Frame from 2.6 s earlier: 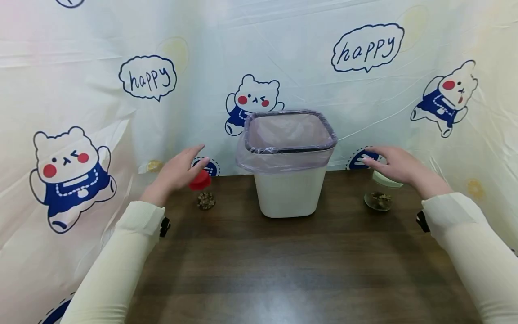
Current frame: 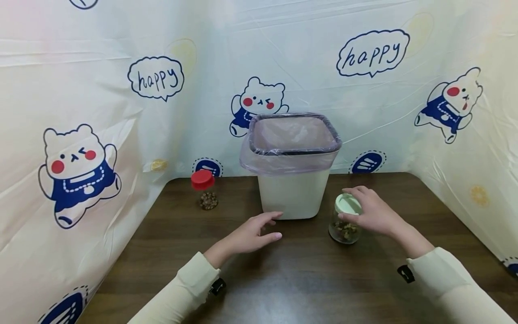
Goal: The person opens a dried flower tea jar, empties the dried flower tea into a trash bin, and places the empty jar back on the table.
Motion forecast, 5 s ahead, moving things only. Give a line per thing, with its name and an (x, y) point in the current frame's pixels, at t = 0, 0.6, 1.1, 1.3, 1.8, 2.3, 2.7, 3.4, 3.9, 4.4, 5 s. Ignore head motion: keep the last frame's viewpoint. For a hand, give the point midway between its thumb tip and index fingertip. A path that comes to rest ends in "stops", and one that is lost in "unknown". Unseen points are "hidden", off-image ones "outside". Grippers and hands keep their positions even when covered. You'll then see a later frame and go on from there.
clear glass jar of dried flower tea: (345, 226) (323, 235) (307, 244) (302, 246) (292, 248) (290, 249) (290, 250) (291, 251) stops
pale green jar lid: (349, 205) (325, 215) (308, 223) (301, 225) (291, 228) (289, 228) (286, 226) (287, 228) (288, 231) (288, 231) (283, 230)
left hand: (274, 225) (283, 232) (289, 235) (290, 236) (286, 239) (286, 238) (287, 237) (287, 242) stops
right hand: (333, 204) (310, 214) (292, 222) (285, 225) (275, 228) (274, 228) (274, 226) (273, 227) stops

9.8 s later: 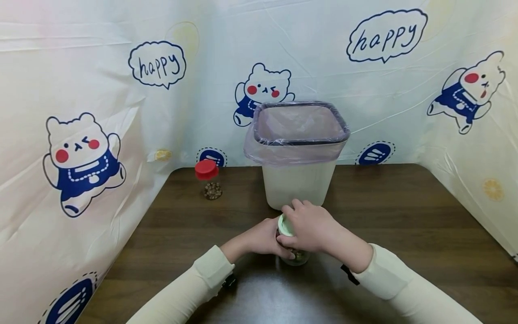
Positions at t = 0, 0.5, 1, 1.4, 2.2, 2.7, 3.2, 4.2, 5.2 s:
pale green jar lid: (288, 226) (289, 226) (293, 225) (299, 221) (327, 209) (343, 202) (352, 197) (351, 206) (350, 212)
right hand: (275, 227) (274, 228) (275, 225) (282, 222) (312, 201) (332, 195) (344, 190) (341, 198) (340, 207)

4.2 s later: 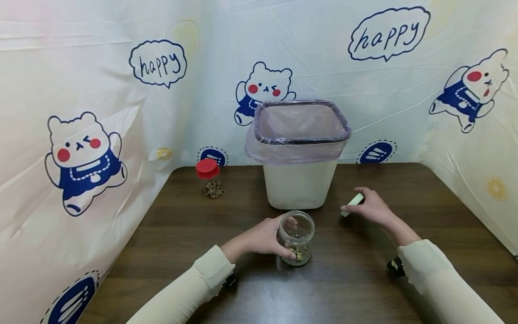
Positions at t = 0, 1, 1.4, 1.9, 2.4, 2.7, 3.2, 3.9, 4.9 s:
pale green jar lid: (352, 205) (351, 211) (351, 214) (350, 214) (351, 215) (351, 215) (355, 216) stops
right hand: (342, 197) (341, 206) (343, 212) (343, 216) (344, 217) (344, 216) (344, 199) (349, 142) (338, 110)

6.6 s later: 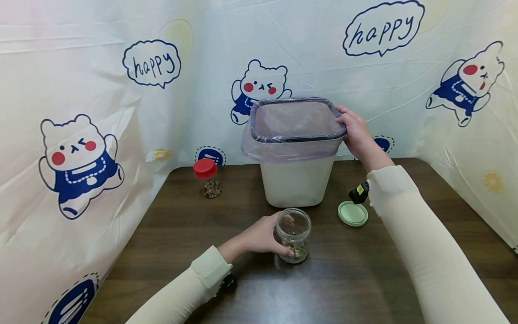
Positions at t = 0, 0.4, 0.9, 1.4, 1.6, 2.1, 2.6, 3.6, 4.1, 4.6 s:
clear glass jar of dried flower tea: (293, 238) (288, 231) (269, 214) (247, 193) (237, 183) (218, 150) (217, 120) (241, 99) (245, 100) (248, 102)
left hand: (286, 237) (282, 232) (265, 214) (242, 193) (232, 182) (213, 145) (214, 115) (234, 101) (238, 102) (242, 103)

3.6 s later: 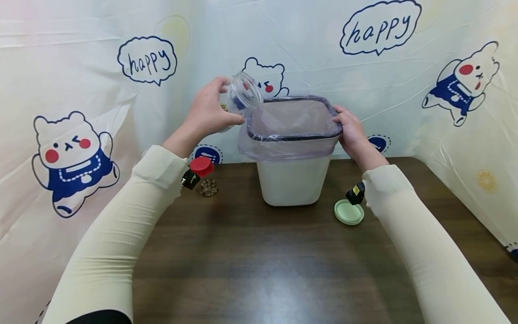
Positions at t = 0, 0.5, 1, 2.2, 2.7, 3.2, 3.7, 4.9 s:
clear glass jar of dried flower tea: (237, 97) (241, 98) (244, 100) (249, 102) (251, 101) (252, 100) (253, 101) (256, 102)
left hand: (230, 99) (234, 100) (239, 101) (242, 100) (243, 99) stops

